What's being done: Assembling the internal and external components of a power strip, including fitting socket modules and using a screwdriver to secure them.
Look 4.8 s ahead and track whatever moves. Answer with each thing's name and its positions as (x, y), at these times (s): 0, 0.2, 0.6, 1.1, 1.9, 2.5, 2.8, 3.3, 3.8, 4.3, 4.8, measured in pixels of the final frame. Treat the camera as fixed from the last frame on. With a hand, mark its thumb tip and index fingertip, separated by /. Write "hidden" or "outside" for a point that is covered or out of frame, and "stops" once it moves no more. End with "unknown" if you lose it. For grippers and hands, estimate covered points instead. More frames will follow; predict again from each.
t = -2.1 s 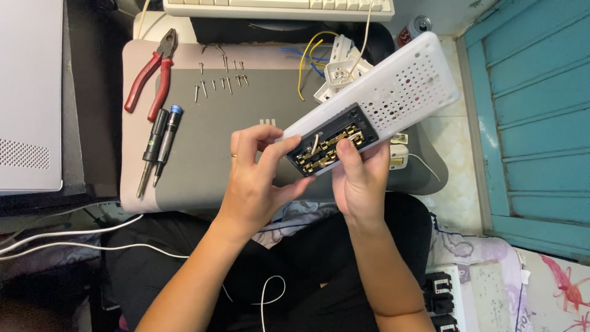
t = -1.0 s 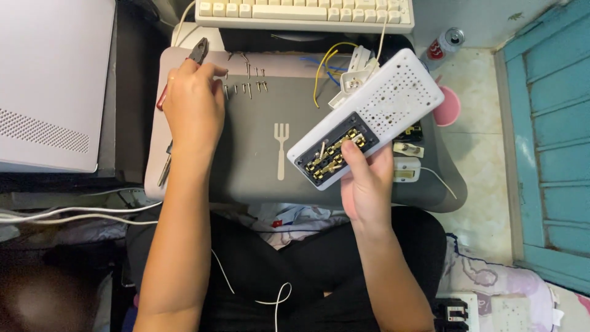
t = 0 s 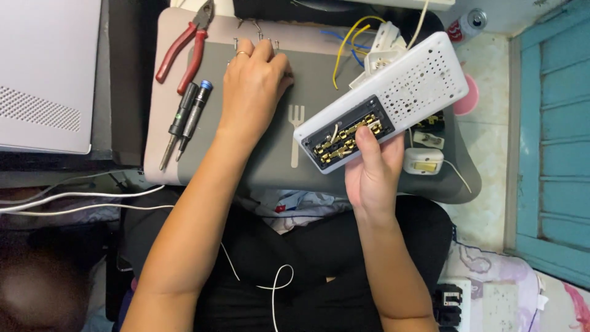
white perforated board with black socket base: (380, 103) (402, 107) (417, 113) (418, 117) (407, 117) (414, 113) (426, 119) (432, 117) (427, 119) (427, 119) (451, 125)
black-handled screwdriver: (179, 123) (179, 123) (179, 123) (179, 123) (190, 107) (195, 99) (203, 93) (354, 184) (358, 183) (359, 179) (371, 170)
small silver screw: (312, 103) (324, 121) (346, 151) (354, 159) hidden hidden hidden hidden hidden hidden hidden
left hand: (285, 78)/(280, 71) (301, 105)/(300, 101) (343, 147)/(340, 156) (352, 153)/(348, 160) (208, 113)/(191, 102) (208, 112)/(187, 105) (210, 87)/(203, 69) (349, 204)/(323, 204) (351, 203)/(327, 206) (347, 205)/(338, 197) (349, 167)/(358, 170)
right hand: (361, 135)/(380, 101) (380, 132)/(405, 102) (392, 128)/(426, 106) (394, 131)/(426, 110) (383, 128)/(417, 108) (394, 128)/(422, 108) (397, 136)/(424, 112) (394, 136)/(420, 112) (390, 138)/(418, 114) (391, 131)/(423, 115) (395, 136)/(449, 124)

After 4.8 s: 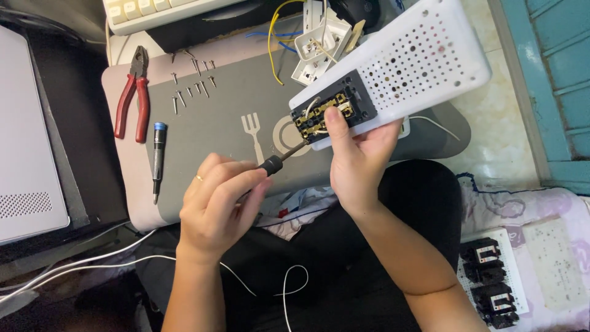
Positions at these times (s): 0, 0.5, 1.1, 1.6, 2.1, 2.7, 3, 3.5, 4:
white perforated board with black socket base: (378, 83) (383, 82) (377, 81) (356, 110) (368, 105) (374, 94) (384, 89) (362, 87) (380, 70)
black-handled screwdriver: (269, 167) (270, 158) (269, 160) (265, 175) (267, 172) (273, 175) (266, 177) (257, 179) (210, 156)
left hand: (262, 167)/(266, 169) (262, 165)/(260, 161) (267, 174)/(268, 161) (273, 182)/(271, 174) (278, 178)/(284, 160) (275, 172)/(294, 157) (284, 180)/(294, 158) (275, 177)/(288, 164) (239, 154)/(224, 145)
right hand: (323, 114)/(378, 81) (326, 116)/(385, 84) (326, 122)/(374, 87) (309, 145)/(343, 114) (311, 143)/(358, 109) (327, 142)/(361, 102) (336, 138)/(382, 99) (312, 137)/(347, 96) (329, 113)/(384, 73)

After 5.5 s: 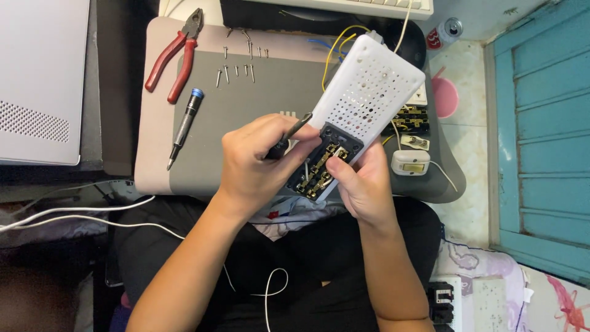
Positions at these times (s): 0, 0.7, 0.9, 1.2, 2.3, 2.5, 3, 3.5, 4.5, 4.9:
white perforated board with black socket base: (352, 118) (345, 122) (338, 127) (336, 132) (347, 133) (347, 131) (351, 129) (398, 115) (390, 112) (386, 114)
black-handled screwdriver: (287, 138) (287, 139) (281, 137) (295, 147) (288, 136) (287, 128) (291, 125) (316, 142) stops
left hand: (315, 131)/(313, 139) (315, 132)/(313, 139) (313, 132)/(310, 137) (319, 134)/(311, 142) (320, 140)/(317, 140) (322, 143)/(311, 139) (320, 132)/(312, 128) (309, 152)/(324, 134) (310, 156)/(315, 127) (311, 151)/(319, 133)
right hand: (327, 164)/(350, 116) (328, 161)/(344, 118) (321, 165)/(337, 122) (315, 171)/(333, 125) (312, 177)/(351, 124) (313, 176)/(352, 124) (323, 169)/(361, 118) (361, 153)/(406, 110) (355, 152)/(395, 119) (354, 153)/(393, 122)

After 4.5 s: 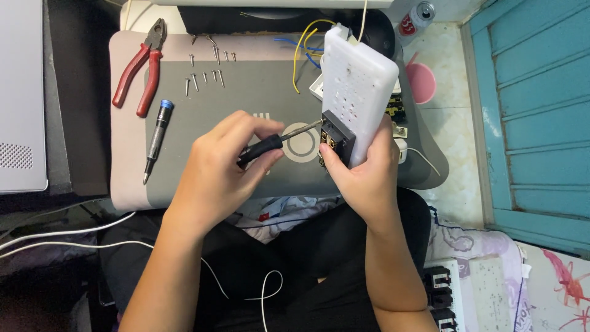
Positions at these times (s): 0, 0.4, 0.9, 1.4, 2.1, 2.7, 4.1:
white perforated board with black socket base: (355, 104) (351, 106) (344, 110) (346, 112) (339, 108) (345, 107) (289, 142)
black-handled screwdriver: (275, 142) (277, 145) (284, 149) (285, 149) (278, 143) (283, 149) (148, 129)
left hand: (277, 157)/(278, 127) (277, 151)/(284, 133) (283, 155)/(295, 148) (283, 163)/(295, 138) (279, 147)/(291, 138) (289, 157)/(302, 138) (227, 118)/(240, 101)
right hand: (326, 148)/(360, 111) (325, 148)/(358, 113) (327, 151)/(360, 108) (329, 153)/(362, 111) (321, 151)/(353, 108) (323, 154)/(353, 113) (297, 174)/(292, 126)

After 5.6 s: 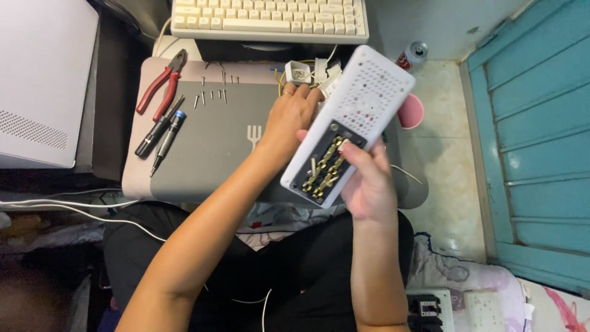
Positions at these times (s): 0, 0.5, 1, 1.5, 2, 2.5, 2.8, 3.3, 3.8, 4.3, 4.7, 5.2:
white perforated board with black socket base: (348, 127) (354, 117) (327, 125) (331, 125) (334, 128) (332, 124) (329, 122) (330, 123) (323, 118) (325, 123) (331, 118) (325, 119)
white three-outlet socket cover: (329, 86) (242, 100) (275, 127) (282, 133) (285, 139) stops
left hand: (315, 107)/(318, 100) (220, 112)/(233, 91) (263, 137)/(273, 118) (294, 161)/(285, 120) (299, 162)/(286, 122) (295, 162)/(278, 127) (293, 163)/(275, 122) (294, 165)/(277, 122) (292, 162)/(271, 125) (295, 161)/(273, 127) (297, 167)/(274, 129) (290, 168)/(273, 126)
right hand: (346, 147)/(355, 116) (354, 125)/(362, 93) (338, 130)/(337, 105) (348, 134)/(345, 105) (290, 154)/(338, 117) (288, 157)/(327, 117) (339, 160)/(332, 122) (292, 162)/(323, 126) (336, 145)/(324, 122) (344, 144)/(329, 124) (317, 154)/(333, 122) (316, 147)/(325, 122)

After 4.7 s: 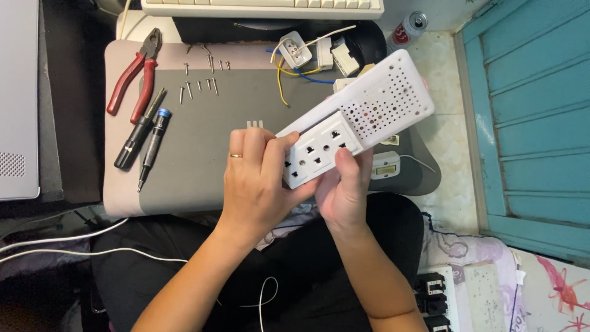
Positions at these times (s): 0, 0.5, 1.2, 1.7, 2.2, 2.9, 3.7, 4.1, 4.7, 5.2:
white perforated board with black socket base: (352, 113) (344, 113) (346, 117) (343, 120) (336, 133) (346, 133) (352, 128) (349, 120) (353, 110) (341, 111)
black-handled screwdriver: (139, 131) (139, 131) (139, 131) (139, 131) (139, 131) (139, 131) (139, 131) (139, 131) (139, 131) (150, 121)
white three-outlet socket cover: (315, 153) (311, 149) (311, 158) (308, 153) (288, 127) (293, 132) (303, 144) (306, 156) (327, 140) (316, 144)
left hand: (317, 172)/(292, 132) (307, 172)/(289, 127) (315, 182)/(286, 137) (302, 180)/(285, 132) (260, 137)/(283, 137) (271, 143)/(284, 132) (308, 169)/(291, 126) (312, 172)/(292, 131) (291, 189)/(267, 130) (165, 145)/(150, 144)
right hand: (338, 155)/(352, 116) (335, 148)/(342, 115) (383, 151)/(358, 115) (373, 143)/(351, 113) (359, 140)/(339, 109) (367, 141)/(347, 107) (358, 153)/(359, 107) (316, 160)/(336, 111) (328, 144)/(348, 99) (318, 147)/(337, 97)

